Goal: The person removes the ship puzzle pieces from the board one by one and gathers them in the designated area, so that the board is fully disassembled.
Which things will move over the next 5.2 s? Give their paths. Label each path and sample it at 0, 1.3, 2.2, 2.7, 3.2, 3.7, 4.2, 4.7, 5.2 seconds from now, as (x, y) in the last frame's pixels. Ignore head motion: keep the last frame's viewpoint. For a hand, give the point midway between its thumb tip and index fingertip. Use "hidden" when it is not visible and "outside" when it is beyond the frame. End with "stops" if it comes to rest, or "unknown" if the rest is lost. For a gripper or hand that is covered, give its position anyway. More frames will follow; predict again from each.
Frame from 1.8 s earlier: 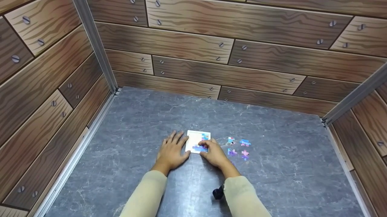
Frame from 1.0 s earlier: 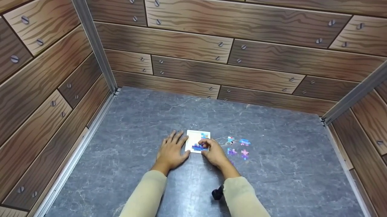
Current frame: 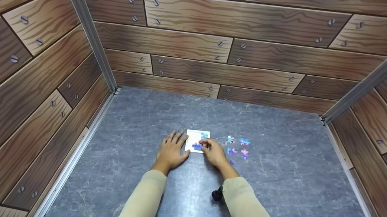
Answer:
blue-violet edge puzzle piece: (197, 146) (198, 151) (219, 160) (244, 167) stops
right hand: (206, 148) (205, 153) (226, 161) (248, 168) (249, 170) (249, 171) (250, 169) (236, 154) (213, 142)

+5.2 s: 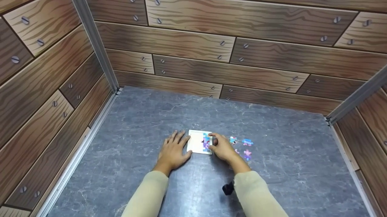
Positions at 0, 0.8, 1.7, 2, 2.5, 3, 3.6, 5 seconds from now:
right hand: (215, 143) (211, 142) (209, 143) (209, 140) (209, 140) (210, 139) (210, 140) (210, 149)

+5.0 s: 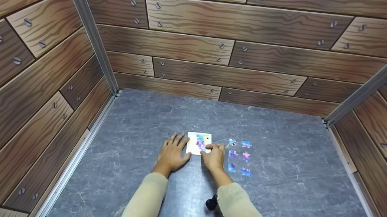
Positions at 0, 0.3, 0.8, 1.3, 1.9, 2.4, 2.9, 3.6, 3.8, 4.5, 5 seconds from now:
blue corner puzzle piece with pink ring: (203, 148) (203, 149) (205, 149) (206, 149) (206, 148) (205, 149) (206, 150) (208, 150) (209, 150) (213, 150) (233, 154)
right hand: (209, 151) (208, 150) (209, 150) (209, 149) (210, 149) (211, 146) (212, 147) (214, 153) (216, 153) (220, 153) (239, 158)

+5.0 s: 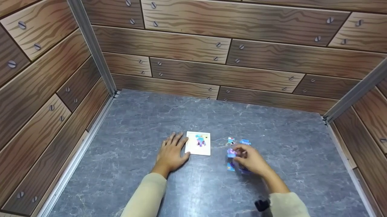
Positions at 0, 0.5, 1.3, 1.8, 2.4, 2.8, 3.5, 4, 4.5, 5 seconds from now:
blue corner puzzle piece with pink ring: (232, 153) (254, 163) (259, 173) (261, 173) stops
right hand: (238, 157) (260, 166) (264, 175) (266, 175) (267, 168) (243, 151) (209, 142) stops

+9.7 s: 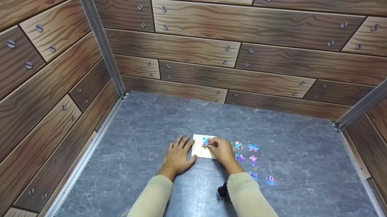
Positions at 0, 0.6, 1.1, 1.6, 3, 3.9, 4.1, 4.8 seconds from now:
pink-purple edge puzzle piece: (206, 145) (206, 144) (207, 144) (207, 144) (208, 144) (214, 147) (221, 149) (256, 157)
right hand: (213, 148) (213, 147) (210, 147) (211, 149) (211, 146) (218, 150) (224, 151) (257, 158)

